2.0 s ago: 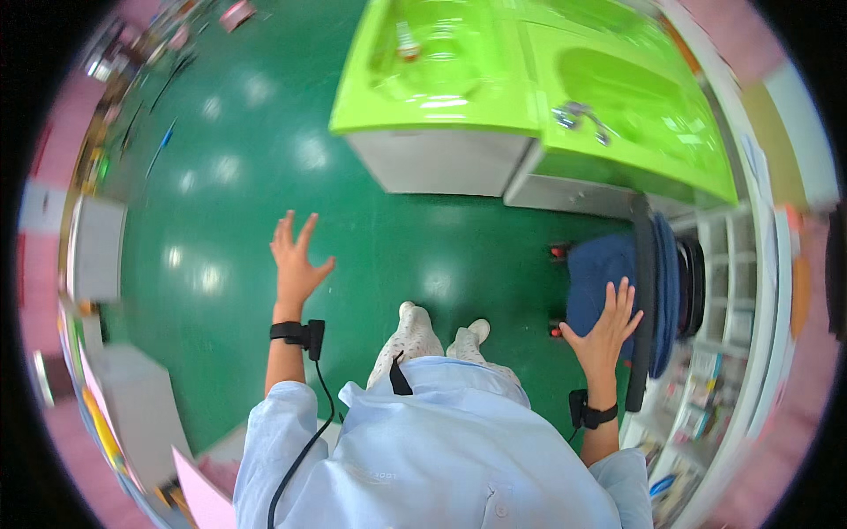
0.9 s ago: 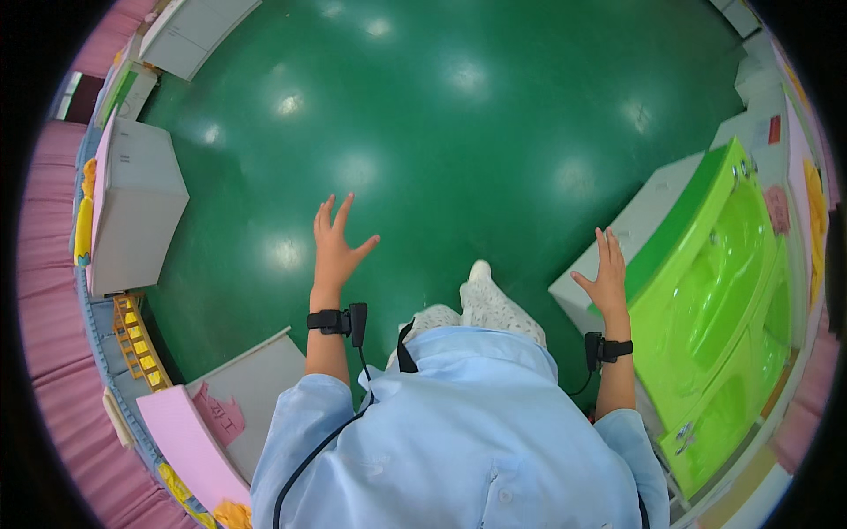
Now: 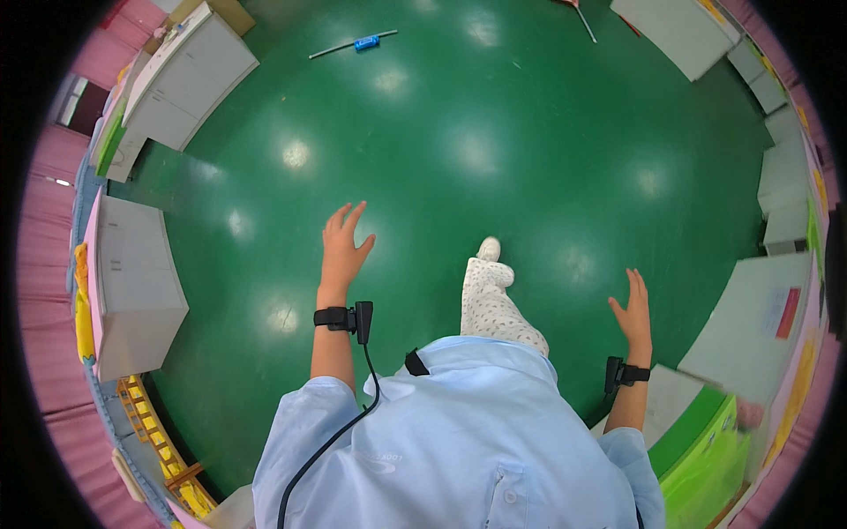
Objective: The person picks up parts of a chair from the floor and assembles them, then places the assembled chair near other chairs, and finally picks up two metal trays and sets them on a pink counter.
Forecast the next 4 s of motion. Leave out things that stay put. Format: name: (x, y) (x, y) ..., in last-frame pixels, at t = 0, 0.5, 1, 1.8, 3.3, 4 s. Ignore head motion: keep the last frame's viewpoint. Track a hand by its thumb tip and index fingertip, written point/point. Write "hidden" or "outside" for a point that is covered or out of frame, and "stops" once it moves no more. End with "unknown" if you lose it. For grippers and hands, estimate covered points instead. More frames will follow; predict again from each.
left hand: (371, 238)/(364, 204) (358, 97)/(351, 77) outside outside outside outside
right hand: (614, 303)/(630, 274) (570, 80)/(573, 55) (563, 20)/(571, 11) outside outside outside

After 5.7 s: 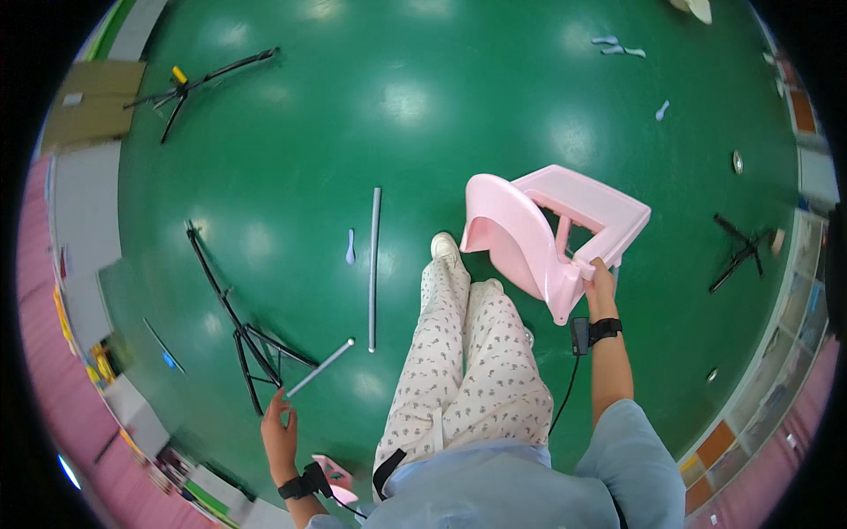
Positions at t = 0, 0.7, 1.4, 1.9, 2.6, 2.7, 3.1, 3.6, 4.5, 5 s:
pink plastic high chair seat: (553, 241) (491, 198) (509, 143) (510, 144) (503, 169) (504, 166) (504, 166) (514, 172) (495, 156) hidden
gray tubular chair leg: (375, 268) (375, 268) (375, 268) (420, 280) (363, 310) (370, 312) (532, 345) (609, 369) (569, 256) (574, 246)
left hand: (292, 414)/(282, 391) (402, 460)/(394, 452) (417, 393)/(407, 389) (410, 317)/(397, 309) (382, 387)/(379, 384) (386, 397)/(381, 395) (461, 361)/(472, 348) (506, 269)/(528, 244) (477, 198)/(516, 175) unknown
right hand: (594, 258)/(593, 258) (542, 199)/(541, 190) (559, 155)/(559, 147) (581, 194)/(569, 180) (536, 256)/(528, 250) (519, 283)/(507, 272) (618, 343)/(602, 328) (709, 436)/(710, 427) (579, 264)/(581, 278) (586, 251)/(587, 268)

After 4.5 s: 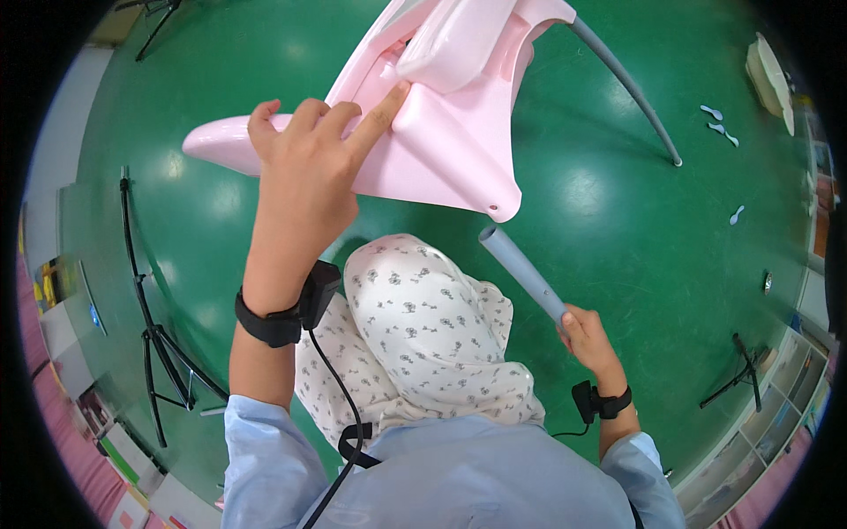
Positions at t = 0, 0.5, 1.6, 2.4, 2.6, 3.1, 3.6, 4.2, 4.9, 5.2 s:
pink plastic high chair seat: (417, 112) hidden (409, 129) (420, 126) (423, 124) (422, 126) (471, 62) (512, 32) (510, 32) (497, 35)
gray tubular chair leg: (545, 296) (559, 277) (539, 256) (558, 268) (556, 266) (540, 261) (611, 260) (627, 254) (631, 219) (632, 204)
gray tubular chair leg: (213, 411) (213, 411) (213, 411) (213, 411) (213, 411) (213, 411) (213, 411) (266, 380) (239, 438) (226, 462)
right hand: (565, 310)/(566, 335) (580, 286)/(579, 318) (525, 227)/(538, 272) (510, 242)/(528, 236) (506, 242)/(527, 233) (505, 247)/(523, 239) (576, 202)/(588, 171) (575, 167)/(589, 138) (540, 149)/(540, 127) (507, 149)/(506, 130)

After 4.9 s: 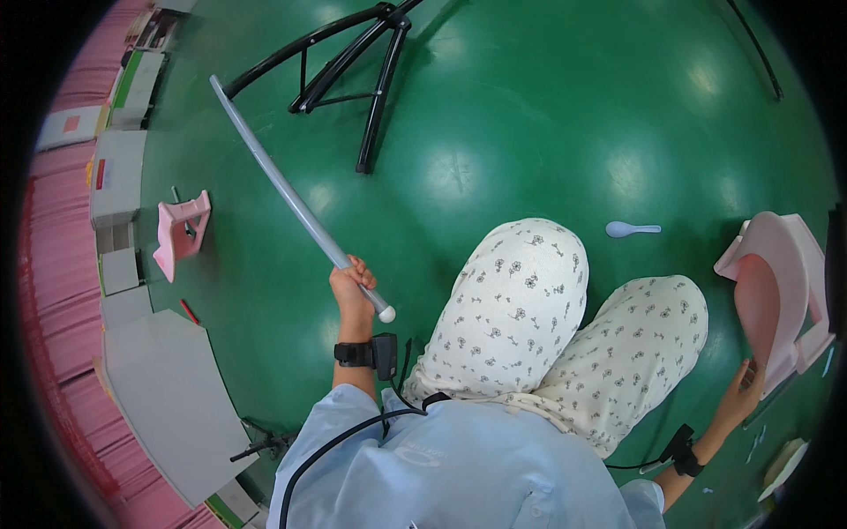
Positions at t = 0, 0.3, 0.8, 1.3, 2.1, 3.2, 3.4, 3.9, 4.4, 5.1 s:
pink plastic high chair seat: (777, 291) (775, 285) (778, 295) (778, 295) (771, 293) (792, 396) (798, 384) (804, 305) (828, 315) (817, 280)
gray tubular chair leg: (709, 435) (718, 429) (733, 419) (733, 419) (713, 425) hidden hidden hidden hidden hidden
gray tubular chair leg: (291, 198) (251, 199) (476, 108) (732, 437) (708, 503) (741, 487) (749, 487) (750, 456) (694, 469) (708, 472)
left hand: (355, 277)/(350, 263) (343, 297)/(334, 286) (439, 258)/(410, 268) (631, 405)/(609, 382) (751, 216)/(776, 185) unknown
right hand: (748, 363)/(756, 355) (747, 347)/(754, 339) (731, 335)/(741, 322) (749, 499)/(777, 449) (728, 499)/(734, 484) (733, 467)/(737, 460) (738, 466)/(739, 456) (694, 487)/(689, 482) (642, 512)/(632, 521) outside

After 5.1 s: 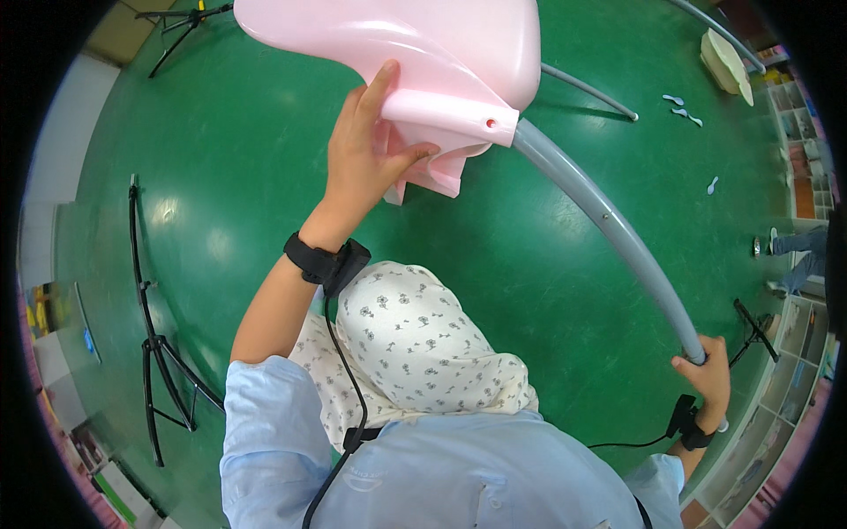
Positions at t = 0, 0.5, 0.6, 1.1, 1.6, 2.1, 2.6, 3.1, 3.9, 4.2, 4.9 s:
pink plastic high chair seat: (430, 77) (439, 79) (445, 80) (448, 83) (462, 81) (460, 69) (422, 77) stops
gray tubular chair leg: (715, 26) (713, 25) (716, 28) (713, 21) (700, 15) (696, 4) outside outside outside hidden hidden
gray tubular chair leg: (638, 258) (661, 205) (662, 202) (664, 201) (670, 208) (673, 209) (699, 241) (699, 241) (699, 241) (699, 241) hidden
left hand: (436, 153)/(391, 65) (437, 154)/(408, 67) (443, 154)/(414, 68) (446, 154)/(420, 70) (453, 157)/(432, 71) (459, 161)/(442, 78) (373, 104)/(302, 43) (112, 201)/(111, 150) unknown
right hand: (676, 363)/(694, 357) (736, 261)/(747, 253) (738, 261)/(749, 239) (728, 245)/(740, 228) (733, 234)/(725, 237) (727, 214)/(720, 237) (746, 335)/(765, 289) unknown

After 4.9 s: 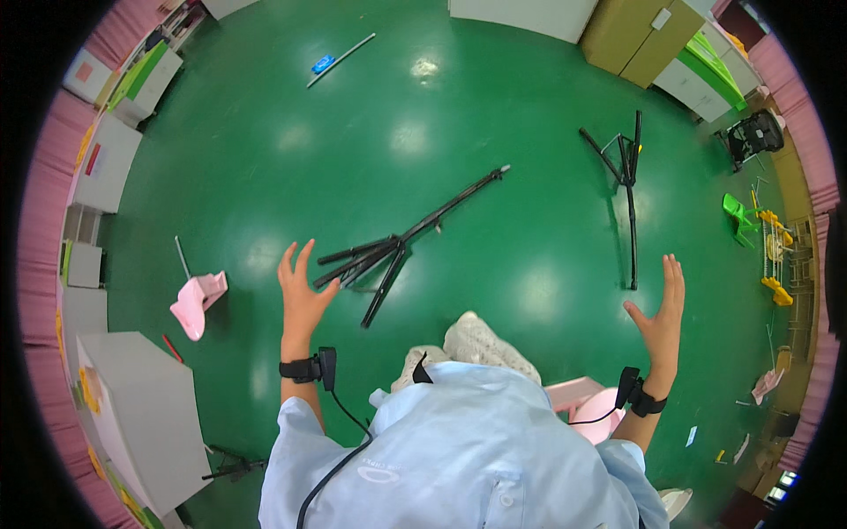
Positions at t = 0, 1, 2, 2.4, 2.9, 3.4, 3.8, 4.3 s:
gray tubular chair leg: (340, 60) (340, 60) (340, 60) (340, 60) (347, 60) (293, 30) (241, 46) (199, 141)
left hand: (330, 285)/(309, 245) (338, 40)/(327, 21) (271, 53)/(257, 51) (301, 98)/(287, 98) (321, 104)/(306, 107) (289, 79)/(274, 82) (316, 41)/(300, 46) (386, 12)/(383, 10)
right hand: (634, 305)/(666, 259) (542, 12)/outside outside (368, 38)/(365, 36) (370, 50)/(368, 50) (327, 9)/(328, 8) (271, 15)/(273, 12) (230, 81)/(230, 82)

